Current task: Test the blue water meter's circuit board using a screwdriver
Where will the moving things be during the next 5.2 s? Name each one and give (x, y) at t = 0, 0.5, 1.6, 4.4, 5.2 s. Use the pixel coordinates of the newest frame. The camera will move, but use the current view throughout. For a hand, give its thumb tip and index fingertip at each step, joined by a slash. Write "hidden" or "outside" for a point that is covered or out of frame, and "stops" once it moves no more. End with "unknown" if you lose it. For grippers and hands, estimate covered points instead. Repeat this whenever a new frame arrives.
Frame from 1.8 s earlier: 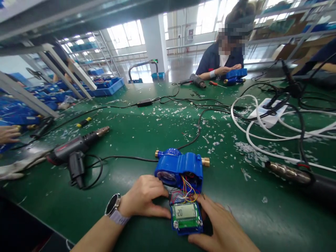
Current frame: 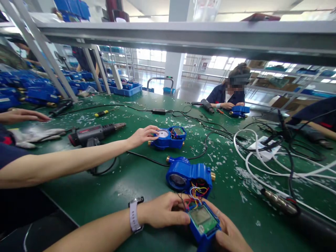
left hand: (194, 221)/(206, 210) (194, 233)/(203, 214) (158, 153)/(159, 148) (245, 132)/(246, 119) (197, 245)/(199, 202)
right hand: (220, 231)/(197, 200) (216, 228)/(194, 197) (213, 235)/(195, 195) (203, 235)/(194, 197) (223, 230)/(203, 200)

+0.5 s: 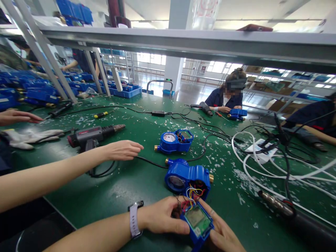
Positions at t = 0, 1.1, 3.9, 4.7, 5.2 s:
left hand: (192, 233)/(201, 215) (157, 155)/(158, 150) (242, 135)/(243, 122) (195, 247)/(198, 204) (200, 251)/(198, 198)
right hand: (214, 230)/(193, 199) (211, 237)/(193, 197) (201, 237)/(193, 199) (221, 231)/(201, 202) (211, 246)/(200, 205)

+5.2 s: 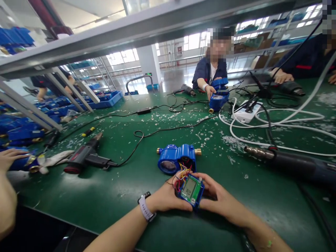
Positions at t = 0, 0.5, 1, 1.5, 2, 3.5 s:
left hand: (192, 212)/(190, 172) (193, 205)/(190, 173) (184, 192)/(189, 173) (184, 195)/(176, 205) (185, 187)/(178, 209) (182, 186)/(179, 204)
right hand: (199, 204)/(191, 177) (192, 209)/(191, 178) (196, 204)/(192, 175) stops

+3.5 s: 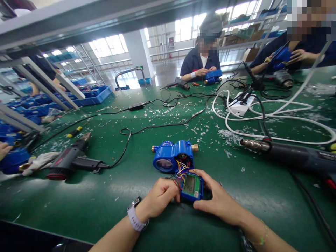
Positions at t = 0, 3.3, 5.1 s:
circuit board with LCD in blue case: (192, 186) (183, 187) (179, 191)
left hand: (180, 186)/(178, 204) (187, 212)/(186, 168) (182, 212)/(187, 181)

